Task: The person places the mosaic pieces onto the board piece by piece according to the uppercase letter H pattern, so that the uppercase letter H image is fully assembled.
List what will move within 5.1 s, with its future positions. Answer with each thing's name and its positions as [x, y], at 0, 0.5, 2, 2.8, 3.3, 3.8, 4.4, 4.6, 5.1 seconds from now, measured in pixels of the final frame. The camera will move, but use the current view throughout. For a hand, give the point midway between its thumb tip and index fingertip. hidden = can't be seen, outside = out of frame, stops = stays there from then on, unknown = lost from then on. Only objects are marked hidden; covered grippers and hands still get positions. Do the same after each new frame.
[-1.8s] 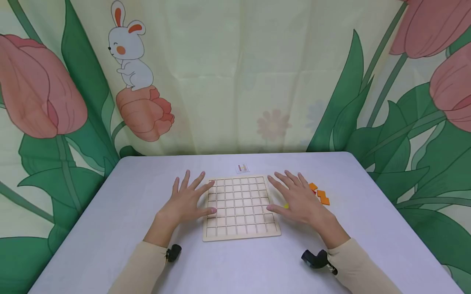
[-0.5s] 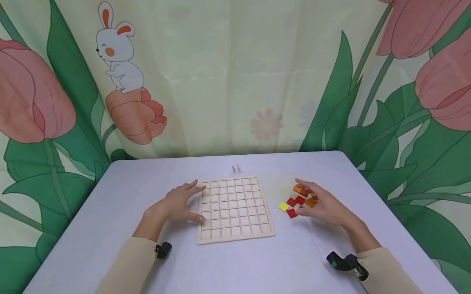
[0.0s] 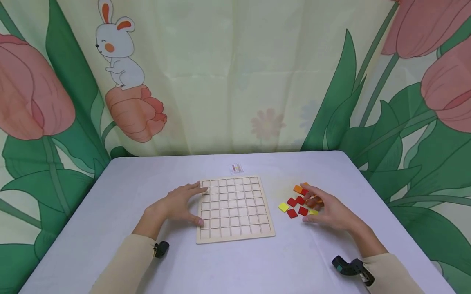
red square mosaic tile: [303, 211] [303, 211] [302, 195] [284, 189] [275, 184] [258, 177] [240, 177] [236, 177] [225, 181]
right hand: [305, 203] [303, 205] [303, 198] [286, 192] [277, 186] [259, 180] [242, 179] [238, 180] [227, 183]

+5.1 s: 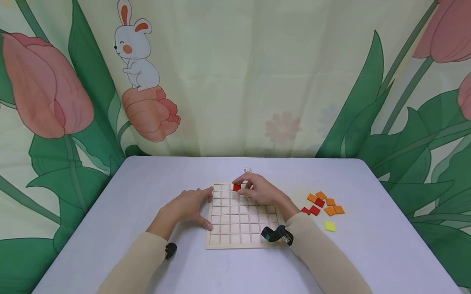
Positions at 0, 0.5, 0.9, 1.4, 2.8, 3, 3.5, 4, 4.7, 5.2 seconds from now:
right hand: [238, 189] [233, 192] [235, 193] [235, 193] [256, 187] [266, 187] [287, 187] [301, 192] [313, 200] [321, 201]

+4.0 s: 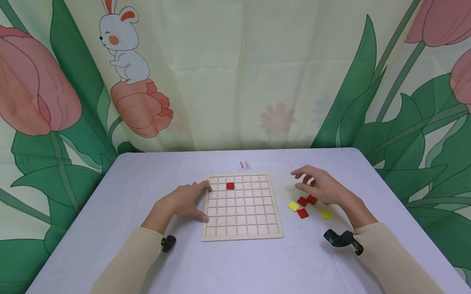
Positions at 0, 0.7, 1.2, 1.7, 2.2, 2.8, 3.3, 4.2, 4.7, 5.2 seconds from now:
red square mosaic tile: [312, 199] [312, 199] [312, 199] [312, 199] [312, 199] [312, 199] [313, 193] [302, 178] [288, 172] [272, 174]
right hand: [297, 182] [309, 190] [317, 191] [318, 194] [316, 197] [312, 199] [314, 194] [303, 180] [289, 174] [272, 176]

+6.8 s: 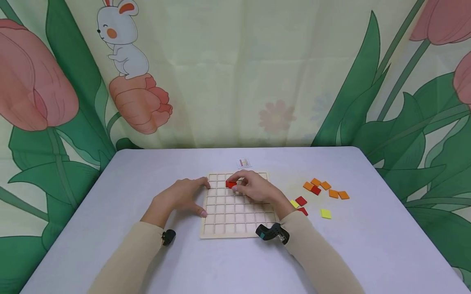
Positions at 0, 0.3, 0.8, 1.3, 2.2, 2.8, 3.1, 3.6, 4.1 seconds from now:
right hand: [232, 187] [229, 189] [229, 190] [229, 190] [231, 186] [234, 187] [240, 180] [272, 182] [287, 187]

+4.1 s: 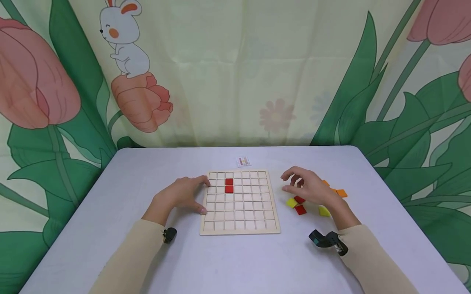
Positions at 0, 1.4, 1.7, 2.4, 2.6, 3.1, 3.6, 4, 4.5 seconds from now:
red square mosaic tile: [300, 199] [300, 199] [300, 198] [300, 190] [298, 187] [292, 181] [272, 180] [257, 178] [240, 181]
right hand: [286, 185] [303, 199] [303, 199] [303, 194] [300, 190] [294, 185] [273, 182] [257, 181] [240, 184]

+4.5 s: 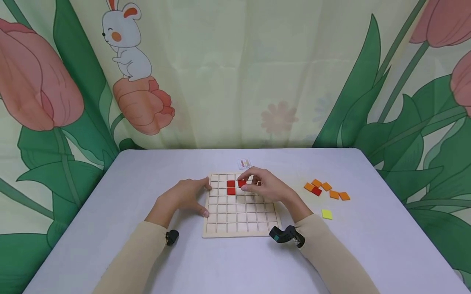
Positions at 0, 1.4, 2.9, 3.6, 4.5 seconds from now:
red square mosaic tile: [242, 184] [230, 198] stops
right hand: [242, 186] [231, 200] [246, 196] [267, 199] [293, 208]

